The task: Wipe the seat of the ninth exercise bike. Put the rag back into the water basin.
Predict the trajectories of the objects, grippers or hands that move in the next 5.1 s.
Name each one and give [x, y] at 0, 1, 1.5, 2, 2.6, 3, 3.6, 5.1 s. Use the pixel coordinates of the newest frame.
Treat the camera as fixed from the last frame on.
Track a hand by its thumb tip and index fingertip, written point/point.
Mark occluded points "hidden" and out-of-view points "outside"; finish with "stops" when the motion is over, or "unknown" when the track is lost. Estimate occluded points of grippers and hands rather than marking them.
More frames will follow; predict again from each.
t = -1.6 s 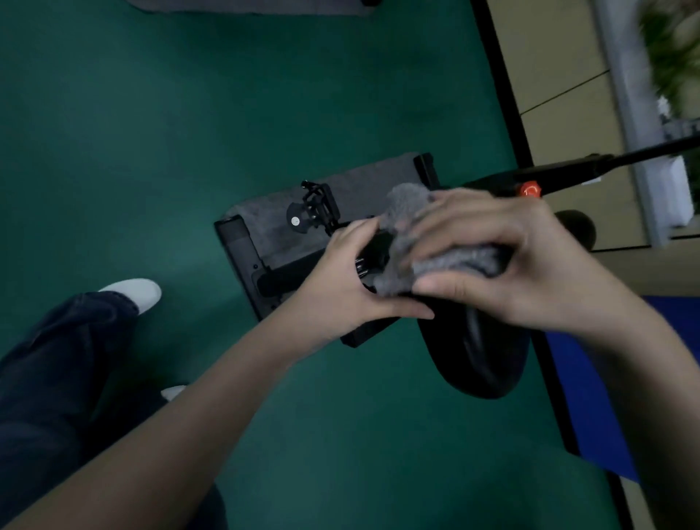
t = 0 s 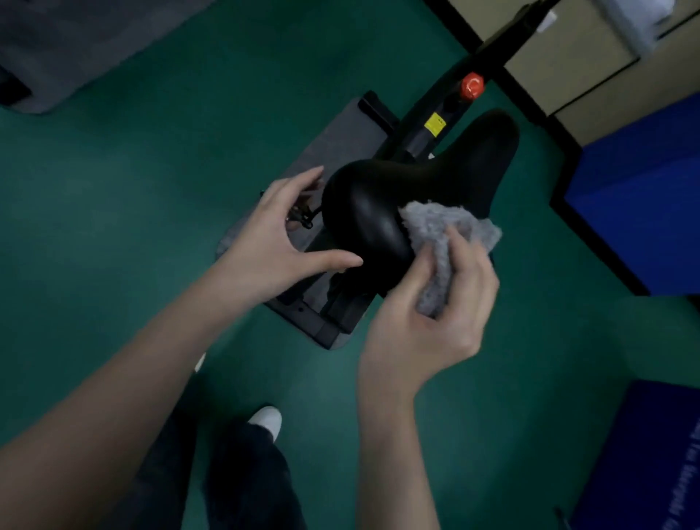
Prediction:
gray rag: [441, 240] [488, 336] [516, 393] outside outside outside outside outside
left hand: [361, 258]/[328, 164] [353, 256]/[354, 167] [346, 248]/[358, 183] [677, 317]/outside outside outside outside outside

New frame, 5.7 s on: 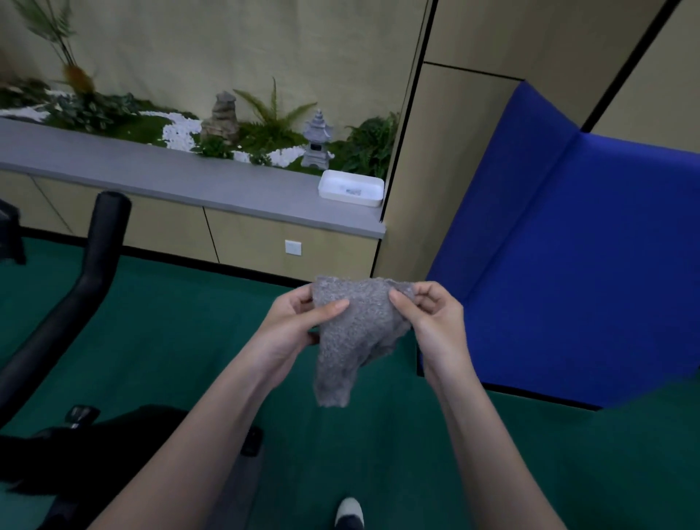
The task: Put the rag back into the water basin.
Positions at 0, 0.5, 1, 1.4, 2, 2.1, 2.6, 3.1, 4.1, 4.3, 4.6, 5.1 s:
gray rag: [354, 328] [385, 254] [356, 196] [340, 140] [352, 110] [351, 105] [337, 94] [329, 74] [341, 88] [346, 87] stops
left hand: [346, 305]/[349, 291] [385, 220]/[383, 219] [350, 168]/[358, 172] [326, 124]/[333, 123] [339, 102]/[334, 101] [337, 98]/[332, 97] [326, 81]/[320, 79] [318, 62]/[330, 75] [340, 75]/[342, 70] [345, 75]/[348, 69] [345, 76]/[346, 73] [341, 84]/[341, 78]
right hand: [388, 293]/[399, 297] [406, 223]/[391, 229] [377, 185]/[382, 185] [361, 135]/[367, 128] [367, 100]/[369, 90] [365, 97]/[368, 87] [351, 86]/[353, 73] [334, 50]/[337, 44] [358, 82]/[348, 96] [364, 81]/[359, 87] [361, 80]/[366, 77] [361, 86]/[360, 77]

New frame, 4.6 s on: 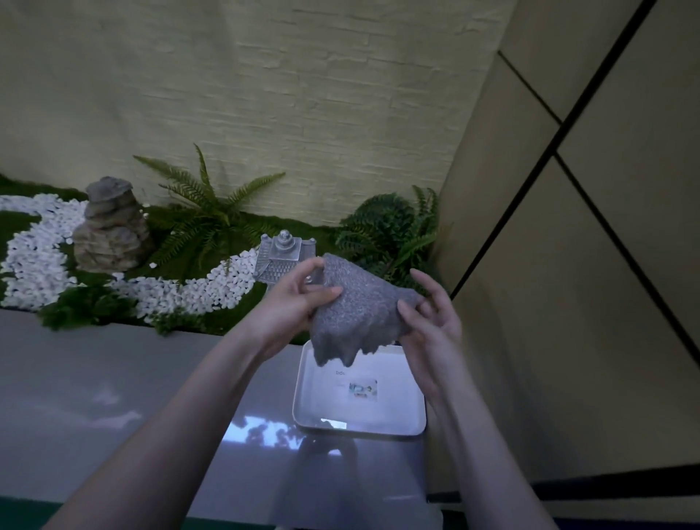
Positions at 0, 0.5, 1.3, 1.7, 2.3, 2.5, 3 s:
gray rag: [358, 309] [356, 300] [357, 305] [365, 353] [361, 382] [359, 384] [356, 387]
left hand: [343, 289]/[346, 269] [332, 290]/[328, 271] [336, 271]/[341, 281] [334, 320]/[333, 331] [343, 361]/[341, 368] [344, 367]/[339, 372] [351, 393]/[345, 363]
right hand: [395, 303]/[406, 273] [391, 291]/[386, 264] [392, 273]/[391, 271] [396, 331]/[392, 332] [379, 371]/[379, 365] [376, 374]/[374, 364] [364, 398]/[370, 372]

